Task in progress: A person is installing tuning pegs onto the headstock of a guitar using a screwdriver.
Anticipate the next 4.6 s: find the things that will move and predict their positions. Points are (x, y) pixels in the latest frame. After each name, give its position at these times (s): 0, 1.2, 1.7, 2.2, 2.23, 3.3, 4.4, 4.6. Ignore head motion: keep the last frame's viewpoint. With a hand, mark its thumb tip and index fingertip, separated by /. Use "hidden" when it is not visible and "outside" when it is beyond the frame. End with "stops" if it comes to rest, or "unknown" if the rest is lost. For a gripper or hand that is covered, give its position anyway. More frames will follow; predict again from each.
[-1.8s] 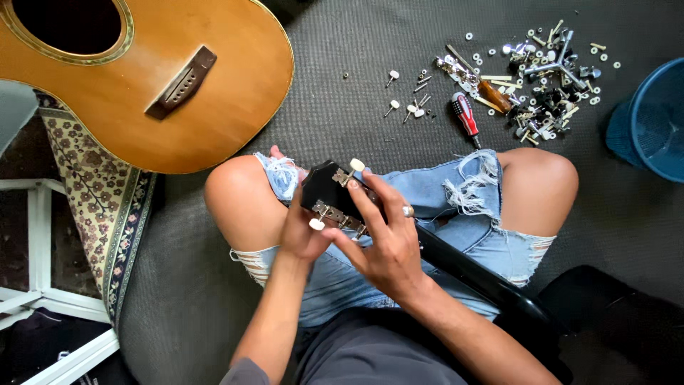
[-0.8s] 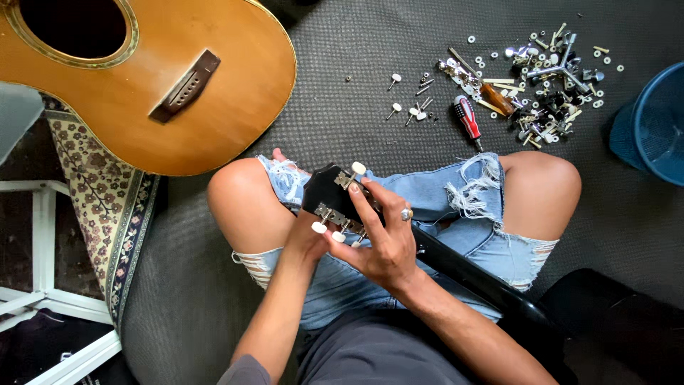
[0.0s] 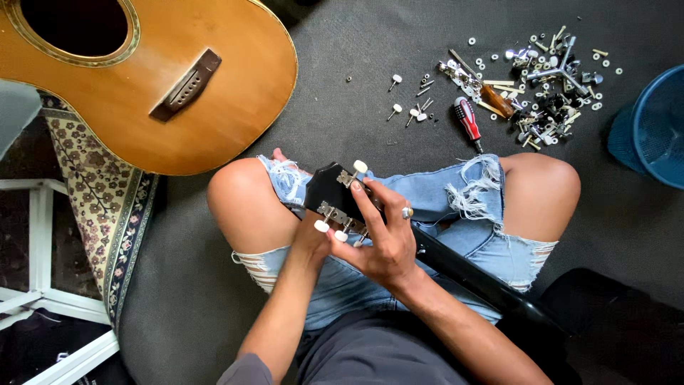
right hand: (330, 223)/(354, 185) (330, 222)/(353, 184) (357, 197)/(357, 188) stops

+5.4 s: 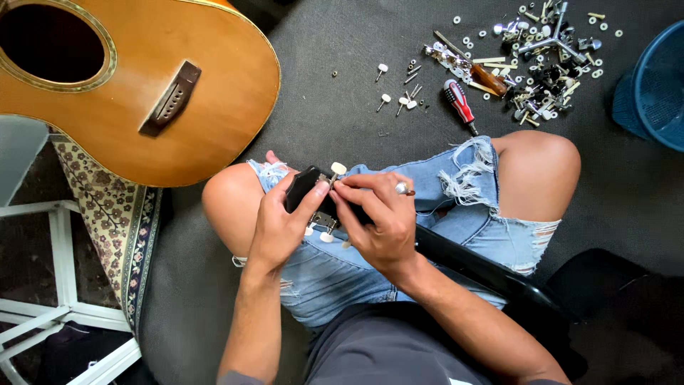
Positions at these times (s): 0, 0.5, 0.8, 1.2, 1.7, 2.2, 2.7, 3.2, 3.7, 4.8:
black guitar: (478, 272) (478, 272) (478, 272) (478, 270) (478, 269) (476, 269) (482, 268) (463, 260) stops
left hand: (329, 183)/(325, 191) (337, 192)/(327, 187) (338, 190)/(328, 184) (335, 183)/(327, 182) (327, 176)/(327, 182) (328, 177)/(329, 181) (288, 169)/(327, 168) (396, 127)/(392, 121) (425, 99)/(419, 91) (371, 136)/(371, 130)
right hand: (335, 191)/(334, 190) (339, 194)/(337, 185) (339, 197)/(338, 183) (356, 198)/(356, 176) (355, 197)/(354, 178) (358, 194)/(345, 194) (371, 189)/(368, 182) (454, 174)/(454, 168) (462, 168)/(461, 163) (456, 173)/(454, 167)

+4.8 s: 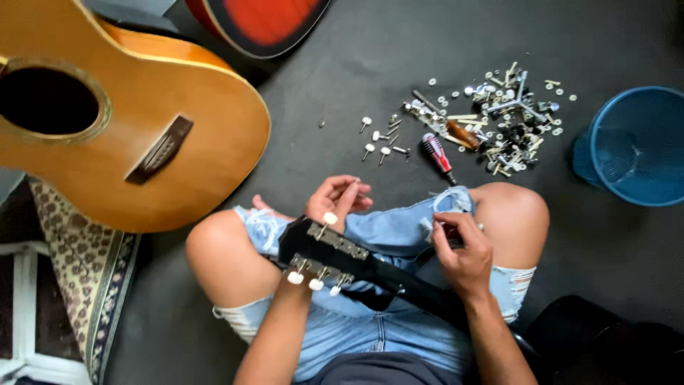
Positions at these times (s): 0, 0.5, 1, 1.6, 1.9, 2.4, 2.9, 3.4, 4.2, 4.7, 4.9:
black guitar: (444, 305) (444, 305) (444, 305) (441, 304) (442, 305) (446, 308) (451, 313) stops
left hand: (356, 187)/(356, 180) (343, 232)/(343, 205) (336, 224)/(340, 210) (319, 247)/(320, 220) (320, 236)/(317, 224) (317, 229)/(321, 218) (313, 228)/(323, 226) (311, 231)/(317, 226) stops
right hand: (436, 223)/(434, 218) (435, 226)/(432, 221) (433, 225)/(431, 220) (435, 222)/(432, 217) (435, 222)/(431, 218) (436, 222)/(434, 216) (342, 248)/(342, 242) (329, 242)/(330, 240) (316, 244)/(319, 243) stops

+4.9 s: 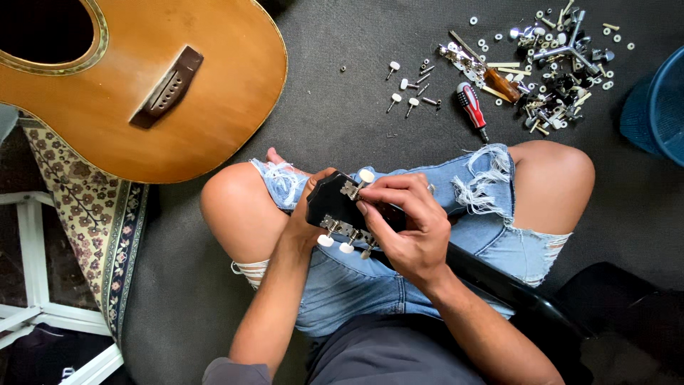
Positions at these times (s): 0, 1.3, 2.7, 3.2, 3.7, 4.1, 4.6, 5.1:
left hand: (342, 187)/(342, 185) (341, 188)/(339, 188) (343, 189)/(355, 202) (347, 187)/(350, 193) (293, 195)/(340, 187) (344, 184)/(346, 200) (345, 184)/(346, 202) (351, 182)/(348, 205)

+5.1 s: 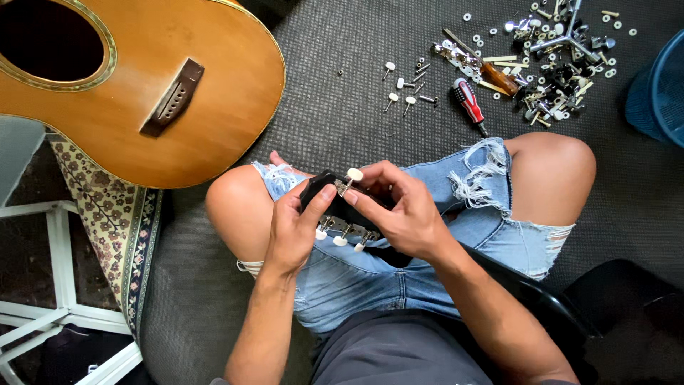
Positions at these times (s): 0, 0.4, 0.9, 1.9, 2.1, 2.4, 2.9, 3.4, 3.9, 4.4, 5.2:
left hand: (338, 180)/(336, 201) (340, 183)/(338, 200) (345, 177)/(347, 192) (368, 196)/(356, 198) (372, 204)/(357, 197) (373, 198)/(358, 191) (373, 197)/(360, 189) (376, 196)/(363, 188) (376, 194)/(362, 194) (373, 198)/(358, 188) (374, 203)/(361, 203)
right hand: (348, 195)/(350, 181) (356, 198)/(354, 177) (364, 186)/(366, 191) (375, 200)/(374, 185) (371, 201)/(372, 186) (370, 200)/(371, 187) (384, 196)/(374, 166) (395, 213)/(385, 175) (435, 183)/(433, 150) (428, 107)/(441, 104) (417, 156)/(421, 145)

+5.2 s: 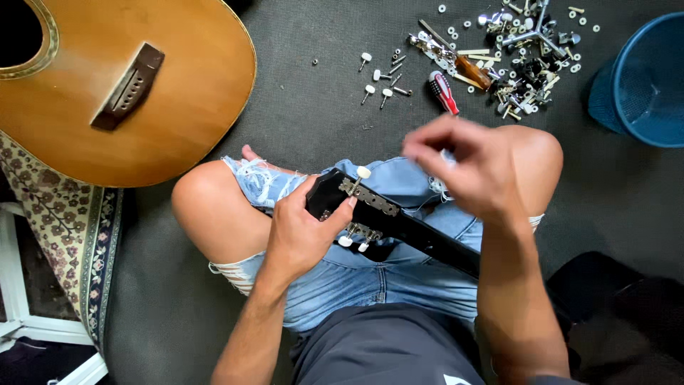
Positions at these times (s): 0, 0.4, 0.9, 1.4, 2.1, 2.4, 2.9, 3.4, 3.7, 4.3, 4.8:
black guitar: (467, 262) (465, 271) (464, 272) (463, 272) (472, 271) (472, 272) (473, 268) (473, 276) (472, 277) (463, 284) (459, 286)
red, white and black screwdriver: (445, 96) (445, 96) (445, 96) (445, 96) (445, 96) (437, 89) (476, 173) (433, 213) (428, 219) (405, 230) (405, 229)
right hand: (396, 151)/(400, 140) (365, 199)/(360, 193) (360, 197)/(355, 197) (366, 197)/(358, 198) (446, 84)/(453, 70) (436, 93)/(440, 76) (462, 184)/(531, 142) (413, 225)/(482, 203) (410, 230)/(472, 216) (402, 249)/(422, 221) (422, 250)/(429, 211)

